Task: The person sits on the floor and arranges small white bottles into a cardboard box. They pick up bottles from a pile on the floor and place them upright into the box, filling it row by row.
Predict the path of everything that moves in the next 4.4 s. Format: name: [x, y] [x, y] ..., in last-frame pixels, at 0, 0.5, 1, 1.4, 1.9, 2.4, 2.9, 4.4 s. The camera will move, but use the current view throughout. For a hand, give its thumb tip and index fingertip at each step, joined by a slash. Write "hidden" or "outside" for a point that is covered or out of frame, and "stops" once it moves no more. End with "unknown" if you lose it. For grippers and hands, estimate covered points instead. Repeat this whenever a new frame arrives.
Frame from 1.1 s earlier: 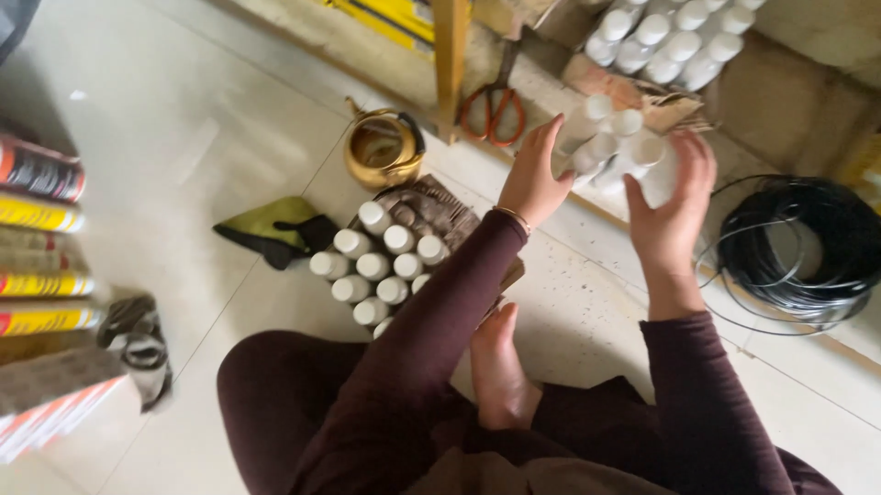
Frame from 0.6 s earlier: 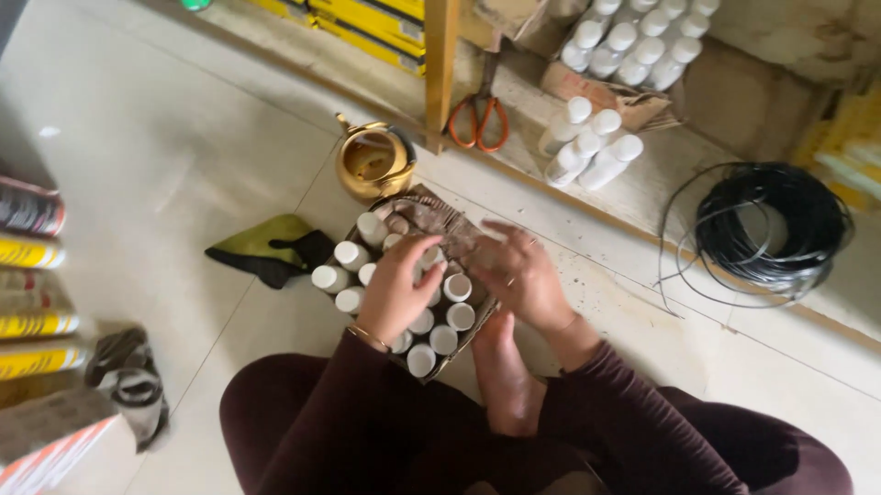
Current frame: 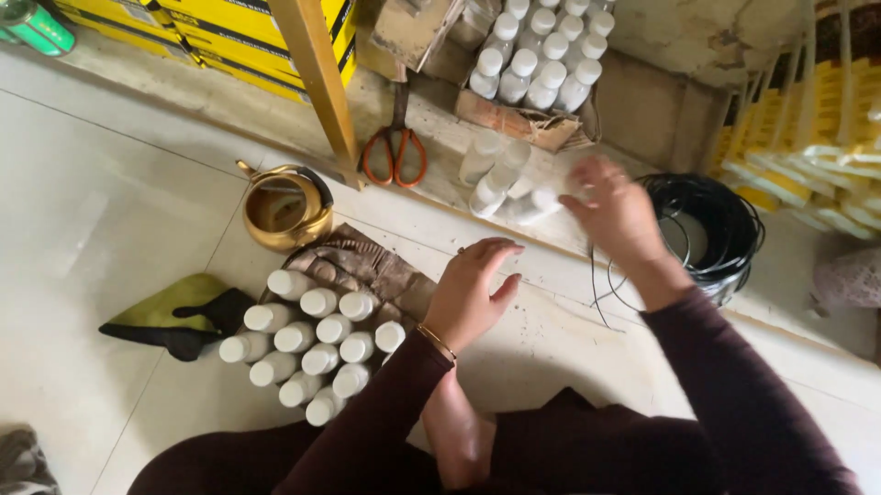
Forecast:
small white bottle: [530, 206] [629, 64] [675, 34] stops
small white bottle: [511, 161] [511, 161] [519, 159] [644, 118] [649, 72] [682, 45] stops
small white bottle: [479, 157] [487, 148] [496, 137] [505, 127] [557, 163] [561, 201] [569, 206] [605, 140]
left hand: [518, 275]/[525, 248] [487, 161]/[510, 137] [482, 156]/[503, 129] [503, 133]/[526, 91] [559, 162]/[581, 127] [563, 202]/[588, 167] [573, 208]/[593, 177] [609, 158]/[619, 106]
right hand: [559, 203]/[575, 174] [643, 55]/[640, 39] [513, 176]/[508, 155] [651, 122]/[651, 95] [649, 80]/[661, 62] [530, 151]/[568, 109] [538, 135]/[544, 129] [597, 176]/[610, 140]

